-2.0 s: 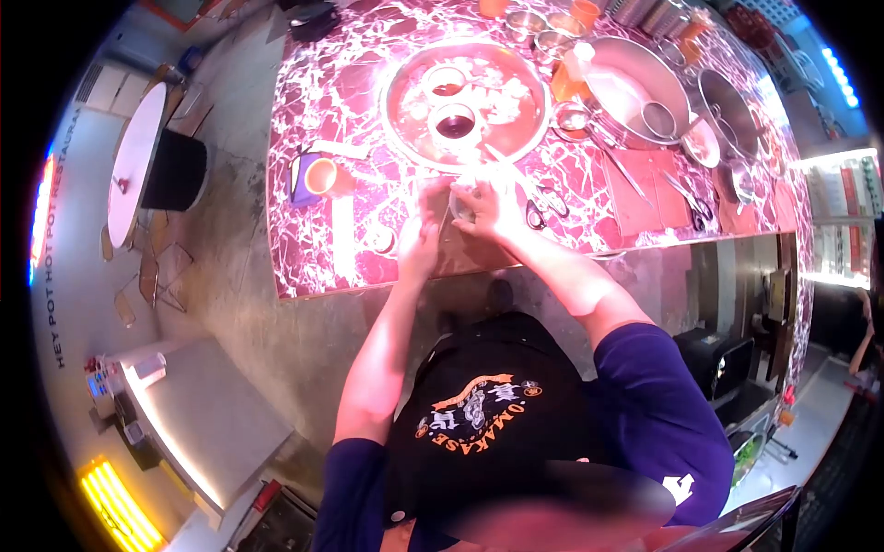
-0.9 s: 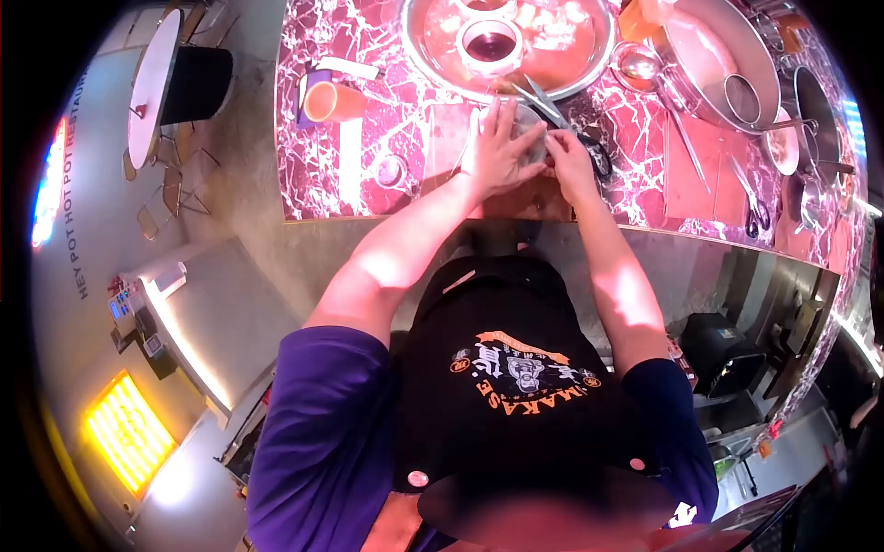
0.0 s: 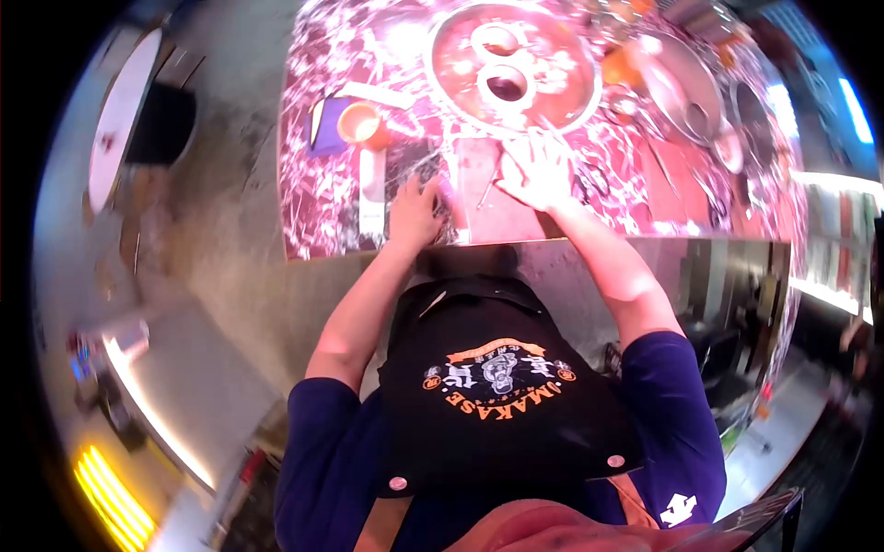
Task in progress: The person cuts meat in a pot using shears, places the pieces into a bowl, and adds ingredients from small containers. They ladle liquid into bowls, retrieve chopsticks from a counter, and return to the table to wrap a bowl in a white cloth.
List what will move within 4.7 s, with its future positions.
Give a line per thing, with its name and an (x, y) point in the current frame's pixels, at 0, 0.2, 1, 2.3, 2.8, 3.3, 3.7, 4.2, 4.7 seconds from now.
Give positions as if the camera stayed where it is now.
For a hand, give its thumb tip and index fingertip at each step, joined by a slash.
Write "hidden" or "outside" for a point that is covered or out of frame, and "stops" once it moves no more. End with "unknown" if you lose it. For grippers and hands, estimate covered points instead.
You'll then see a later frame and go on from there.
small lidded sauce cup: (438, 201) (429, 196) hidden (525, 173) stops
white plastic bag: hidden hidden hidden hidden (409, 489) (405, 478) (410, 458) (412, 451) (406, 461)
left hand: (441, 215)/(435, 180) (435, 210)/(436, 183) (544, 194)/(550, 154) (381, 322)/(380, 310) (317, 347)/(312, 338) (299, 332)/(297, 321) (311, 347)/(309, 337) (321, 322)/(318, 313) (317, 340)/(316, 330)
right hand: (504, 183)/(513, 142) (515, 221)/(549, 184) (497, 405)/(510, 404) (395, 449)/(393, 441) (410, 451)/(411, 444) (409, 453)/(413, 453) (411, 457)/(411, 455) (415, 451)/(414, 449) (406, 462)/(401, 457)

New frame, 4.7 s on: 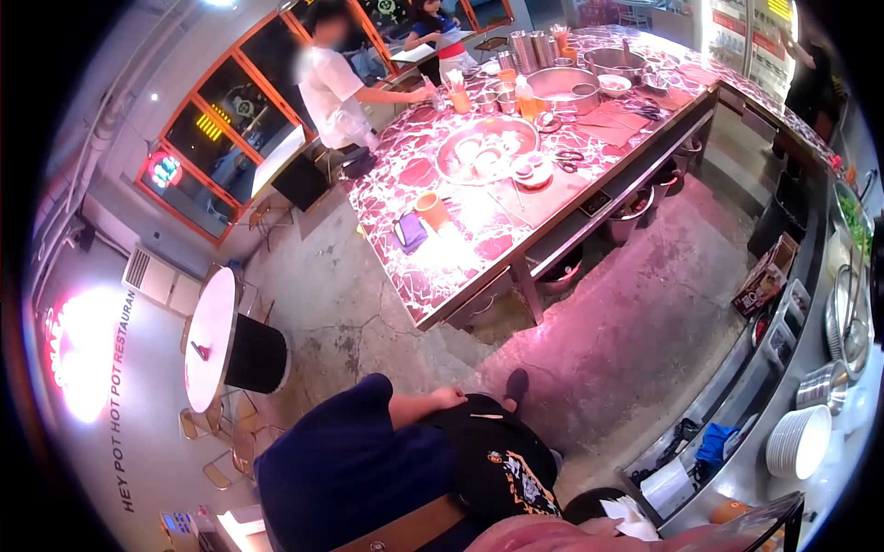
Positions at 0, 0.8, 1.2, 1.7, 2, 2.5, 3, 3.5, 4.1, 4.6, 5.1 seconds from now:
white plastic bag: (628, 519) (628, 511) (621, 530) (558, 316) (549, 244) (577, 219) (592, 192) (557, 249) (532, 340) (528, 341) (544, 313)
left hand: (466, 400)/(462, 398) (459, 388)/(456, 386) (459, 396)/(455, 394) (547, 315)/(545, 309) (542, 244)/(547, 241) (566, 213)/(564, 213) (583, 197)/(582, 195) (542, 260)/(521, 255) (530, 339)/(533, 345) (525, 346)/(529, 344) (536, 354)/(529, 352)
right hand: (629, 518)/(620, 520) (631, 519)/(620, 521) (585, 505)/(582, 511) (538, 356)/(541, 351) (592, 262)/(600, 258) (591, 220)/(586, 205) (605, 197)/(595, 196) (573, 245)/(585, 243) (539, 344)/(537, 342) (541, 339)/(536, 335) (563, 282)/(551, 287)

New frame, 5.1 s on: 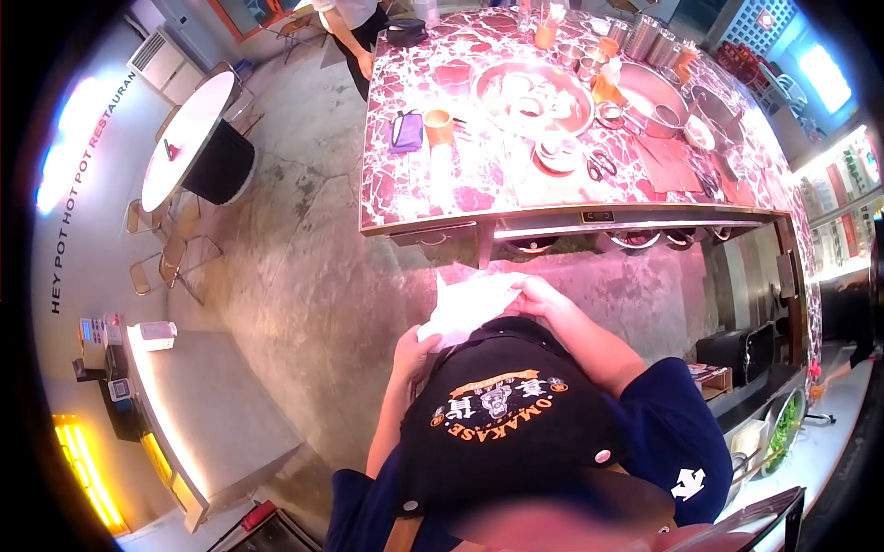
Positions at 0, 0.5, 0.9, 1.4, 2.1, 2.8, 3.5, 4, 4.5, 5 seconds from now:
white takeout bowl with clear lid: (558, 152) (558, 152) (558, 152) (558, 152) (558, 152) (567, 123) (556, 168) (561, 182) (558, 172) (557, 162)
small lidded sauce cup: (550, 148) (550, 148) (550, 148) (550, 148) (550, 148) (559, 124) (553, 174) (556, 189) (552, 177) (551, 169)
white plastic bag: (470, 304) (468, 306) (493, 312) (533, 275) (557, 216) (557, 174) (549, 178) (546, 179) (547, 170) (551, 159)
left hand: (439, 337)/(437, 328) (452, 298)/(448, 285) (460, 318)/(453, 310) (494, 282)/(495, 277) (530, 224)/(526, 208) (539, 174)/(544, 161) (541, 180)/(533, 159) (529, 170)/(526, 161) (533, 171)/(533, 163) (542, 170)/(542, 163)
right hand: (505, 287)/(493, 283) (471, 313)/(466, 303) (513, 300)/(504, 292) (563, 260)/(549, 252) (582, 194)/(576, 185) (587, 132)/(582, 127) (577, 172)/(572, 167) (590, 185)/(593, 181) (588, 157)/(584, 157) (581, 144)/(579, 143)

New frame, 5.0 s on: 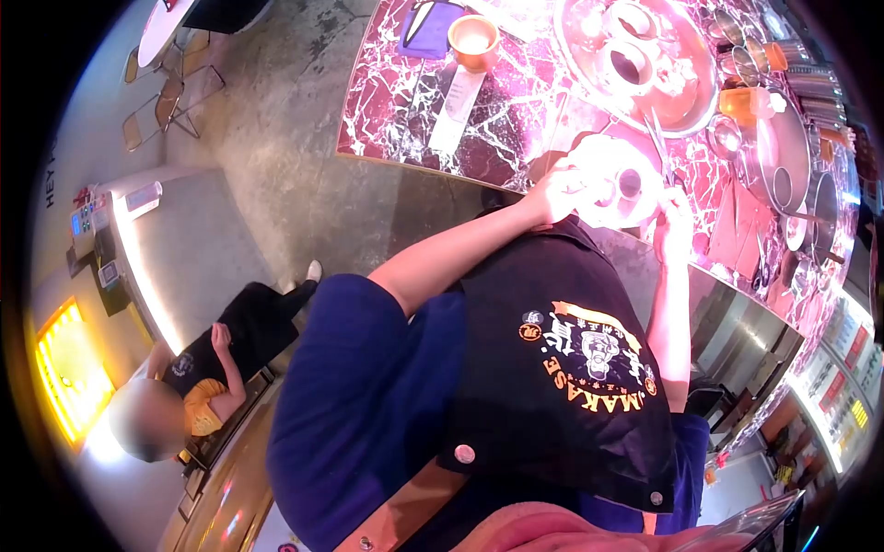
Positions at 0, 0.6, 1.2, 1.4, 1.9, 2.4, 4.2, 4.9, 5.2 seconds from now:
white plastic bag: (612, 182) (620, 180) (625, 188) (625, 188) (625, 188) (625, 188) (633, 193) (606, 177) (608, 192)
left hand: (589, 193)/(596, 182) (597, 183)/(599, 173) (542, 205)/(547, 199) (508, 282)/(516, 283) (548, 321)/(539, 318) (552, 330)/(555, 335) (645, 181)/(619, 136) (589, 132)/(587, 125) (616, 149)/(613, 146)
right hand: (662, 197)/(661, 196) (657, 201)/(653, 196) (761, 136)/(755, 128) (784, 37)/(779, 34) outside outside unknown

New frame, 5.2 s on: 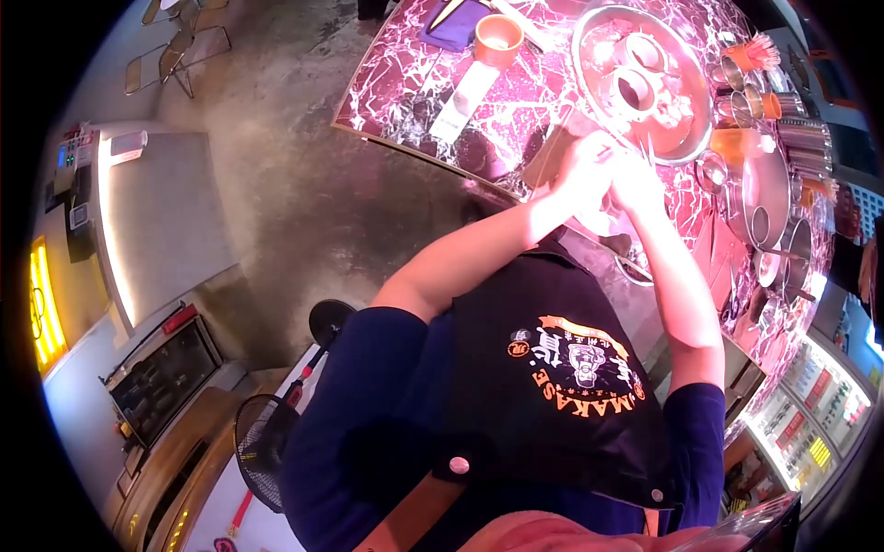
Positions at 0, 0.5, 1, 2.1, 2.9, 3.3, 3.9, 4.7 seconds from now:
white plastic bag: (597, 204) (603, 192) (615, 193) (615, 215) (608, 210) (607, 211) (616, 208) (599, 196)
left hand: (618, 157)/(616, 154) (631, 205)/(635, 181) (599, 206)/(600, 194) (647, 230)/(661, 216) (635, 223)/(647, 220) (649, 218)/(672, 214) (634, 203)/(636, 195) (607, 202)/(595, 197)
right hand: (610, 171)/(608, 162) (620, 192)/(621, 175) (678, 232)/(678, 226) (661, 229)/(660, 210) (662, 195)/(654, 179) (651, 212)/(636, 201) (645, 200)/(642, 198) (656, 197)/(657, 201)

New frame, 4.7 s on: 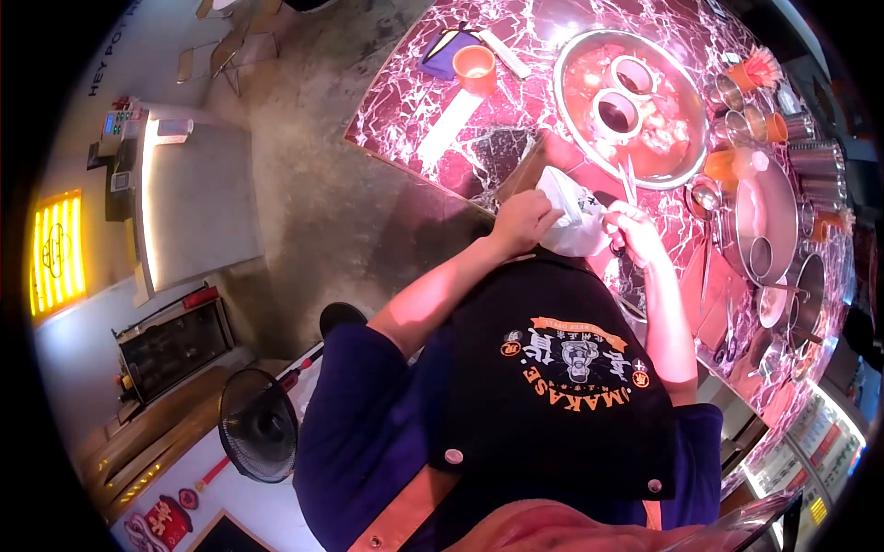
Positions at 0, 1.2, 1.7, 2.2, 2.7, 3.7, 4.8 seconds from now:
white plastic bag: (572, 217) (571, 216) (574, 217) (584, 220) (579, 223) (585, 222) (590, 215)
left hand: (558, 216)/(548, 211) (576, 212)/(569, 208) (573, 222)/(566, 219) (557, 231)/(556, 216) (575, 218)/(572, 213) (535, 212)/(534, 205) (552, 199)/(548, 204)
right hand: (613, 212)/(613, 216) (579, 222)/(582, 217) (589, 227)/(586, 220) (629, 209)/(621, 212) (614, 226)/(606, 226) (634, 219)/(626, 229) (610, 218)/(615, 219)

